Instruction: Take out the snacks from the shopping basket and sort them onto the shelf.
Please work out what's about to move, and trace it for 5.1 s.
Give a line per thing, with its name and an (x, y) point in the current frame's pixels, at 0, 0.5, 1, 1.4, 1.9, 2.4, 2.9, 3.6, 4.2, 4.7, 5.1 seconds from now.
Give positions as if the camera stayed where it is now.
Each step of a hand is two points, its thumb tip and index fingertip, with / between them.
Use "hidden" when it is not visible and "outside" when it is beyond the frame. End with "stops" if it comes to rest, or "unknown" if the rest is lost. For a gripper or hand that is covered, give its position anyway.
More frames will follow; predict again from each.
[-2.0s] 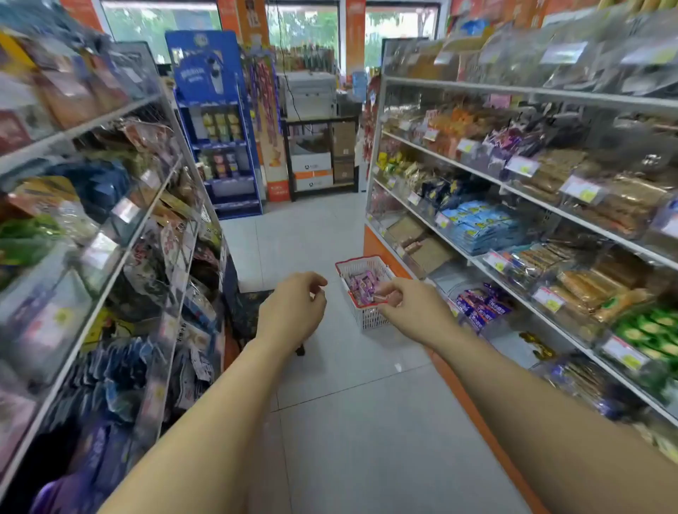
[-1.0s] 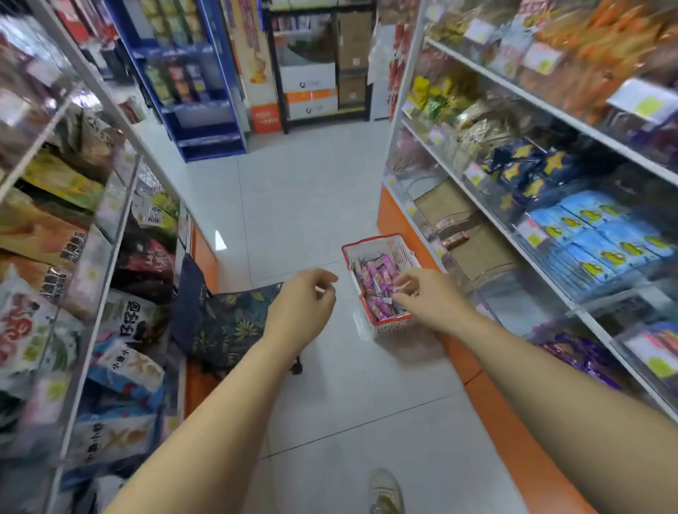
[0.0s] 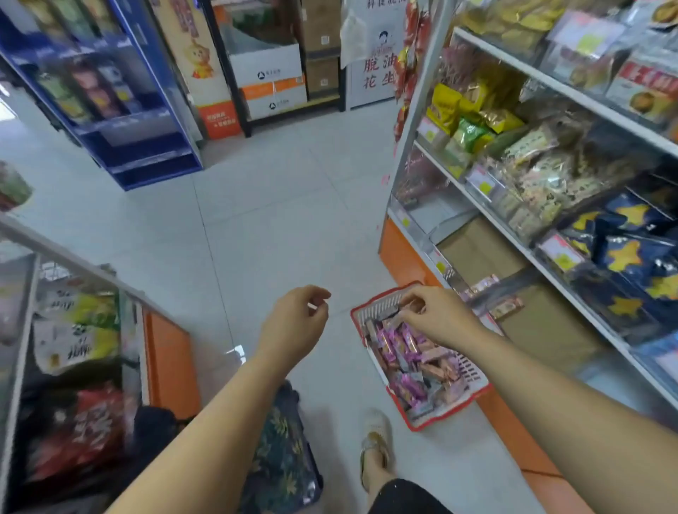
grey cartoon snack bar: hidden hidden hidden hidden hidden (391, 303) (395, 318) (401, 252) (418, 194) (411, 206) (409, 205)
left hand: (321, 301)/(330, 293) (352, 194)/(359, 194) (375, 165)/(382, 169) (382, 190)/(388, 195) (373, 208)/(375, 214) (389, 274)/(402, 280) (391, 292)/(399, 300) (391, 249)/(402, 249) (393, 194)/(401, 192) unknown
right hand: (401, 310)/(398, 305) (412, 220)/(411, 220) (407, 216)/(408, 222) (398, 236)/(396, 239) (373, 256)/(369, 258) (383, 305)/(389, 310) (396, 316)/(400, 323) (395, 249)/(405, 249) (414, 195)/(418, 196) (410, 208)/(411, 208) (409, 209)/(413, 210)

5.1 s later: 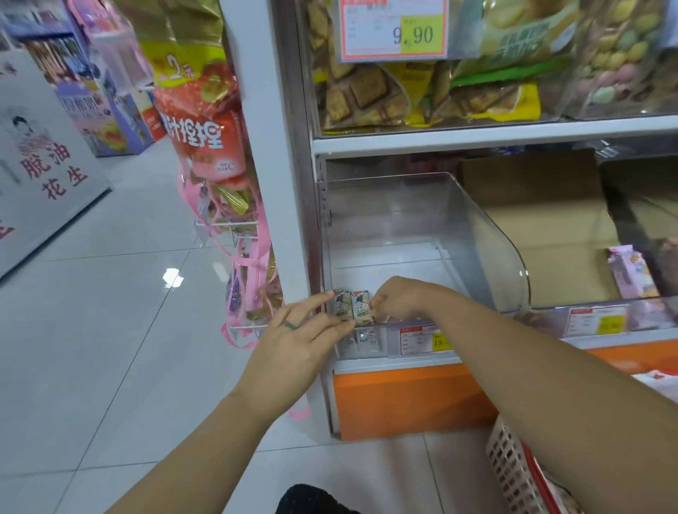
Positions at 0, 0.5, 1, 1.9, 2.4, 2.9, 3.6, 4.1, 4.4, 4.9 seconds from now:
grey cartoon snack bar: outside outside outside outside (668, 456) (637, 375) (463, 290) (396, 292) (398, 299) (385, 305)
right hand: (375, 316)/(373, 311) (527, 335)/(518, 327) outside outside outside/(652, 457) (625, 398)/(626, 340) (468, 285)/(471, 276) (475, 329)/(459, 301) stops

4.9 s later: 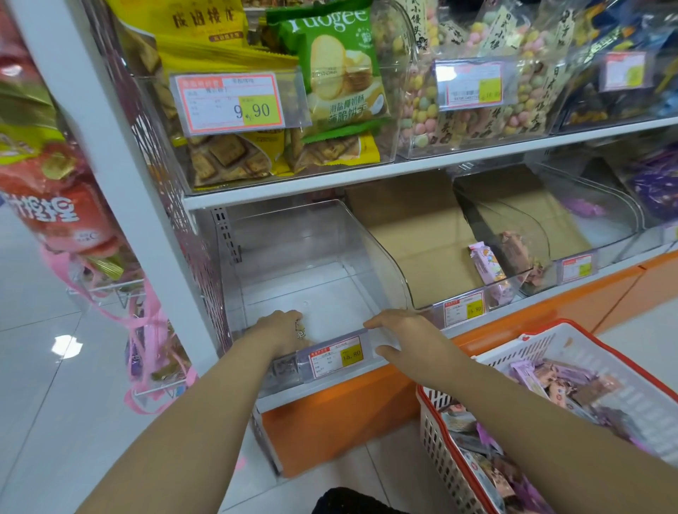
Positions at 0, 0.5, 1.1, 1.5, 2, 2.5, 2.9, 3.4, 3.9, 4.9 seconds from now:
magenta snack bar: hidden hidden (539, 456) (545, 457) (540, 458) (640, 313) outside outside outside (612, 225)
left hand: (316, 343)/(299, 311) (382, 303)/(393, 296) (461, 417)/(470, 401) (469, 419)/(471, 406) (519, 424)/(520, 416) (653, 308)/(630, 316) outside outside outside (632, 202)/(617, 182)
right hand: (374, 340)/(359, 314) (455, 359)/(439, 337) (561, 444)/(542, 438) (574, 455)/(550, 439) (561, 457)/(565, 450) (676, 311)/outside outside outside outside (627, 224)/(612, 225)

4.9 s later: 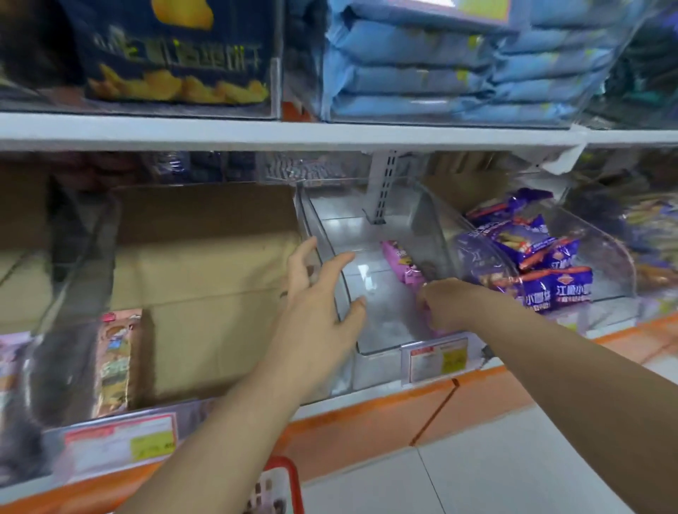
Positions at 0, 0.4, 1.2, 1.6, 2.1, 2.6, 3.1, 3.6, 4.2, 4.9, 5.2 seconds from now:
magenta snack bar: (425, 305) (424, 311) (423, 328) stops
magenta snack bar: outside outside outside outside outside outside (427, 295) (401, 306) (413, 316) (411, 308) (411, 308)
left hand: (363, 295)/(355, 249) (365, 297)/(354, 250) outside outside outside outside (358, 338)/(374, 288) (361, 329)/(373, 304) (364, 331)/(376, 306) outside/(240, 488) outside
right hand: (434, 311)/(424, 306) (421, 284)/(416, 289) outside outside outside outside (448, 314)/(454, 300) (401, 301)/(422, 299) (412, 311)/(424, 334) (321, 493)/(306, 476) outside

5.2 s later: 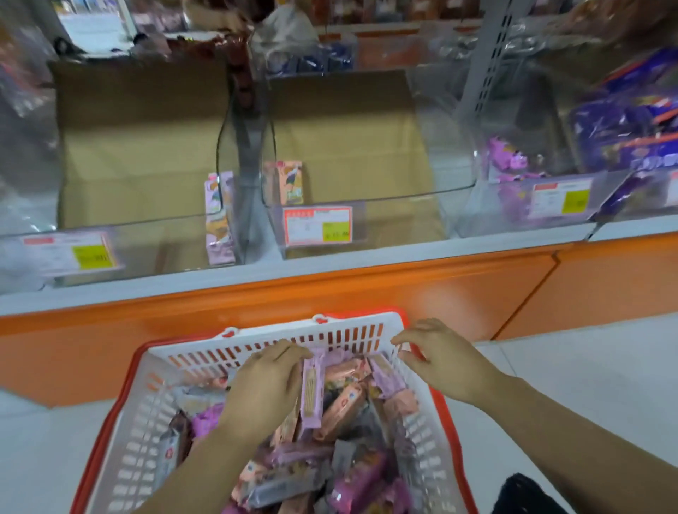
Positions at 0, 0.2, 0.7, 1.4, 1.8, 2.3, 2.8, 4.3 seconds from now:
light purple snack bar: (312, 389) (312, 389) (326, 371) (159, 274) (129, 242) (114, 172) (166, 171) (195, 222)
left hand: (297, 375)/(311, 361) (304, 388)/(306, 364) (319, 379)/(313, 354) (155, 278)/(181, 270) (136, 279)/(122, 233) (122, 192)/(113, 192) (164, 169)/(147, 156) (247, 435)/(250, 400)
right hand: (398, 344)/(386, 333) (400, 367)/(382, 346) (401, 362)/(385, 349) (174, 253)/(182, 209) (137, 241)/(146, 173) (140, 210)/(176, 205) (226, 229)/(222, 179) (345, 405)/(337, 384)

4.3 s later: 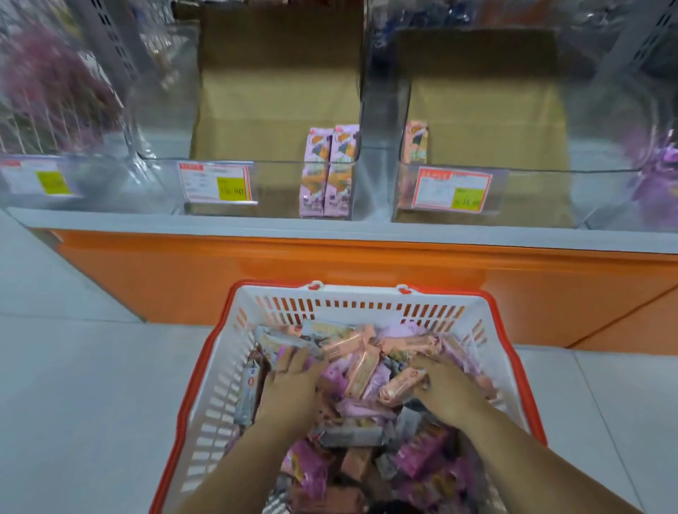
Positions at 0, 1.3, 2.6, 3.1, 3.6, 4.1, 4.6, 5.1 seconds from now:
peach snack bar: (403, 385) (380, 298) (437, 154) (438, 149) stops
peach snack bar: (485, 386) (485, 386) (485, 386) (485, 386) (485, 386) (463, 393) (454, 340) (541, 224)
left hand: (321, 382)/(324, 352) (362, 321)/(368, 285) (424, 173)/(413, 142) (430, 171)/(422, 131) (339, 329)/(346, 313) (347, 396)/(350, 356) (408, 329)/(411, 298) (502, 208)/(440, 181)
right hand: (417, 377)/(408, 355) (401, 306)/(384, 282) (437, 165)/(454, 139) (459, 143)/(452, 123) (444, 335)/(431, 329) (492, 381)/(465, 377) (465, 298)/(457, 311) (592, 192)/(571, 209)

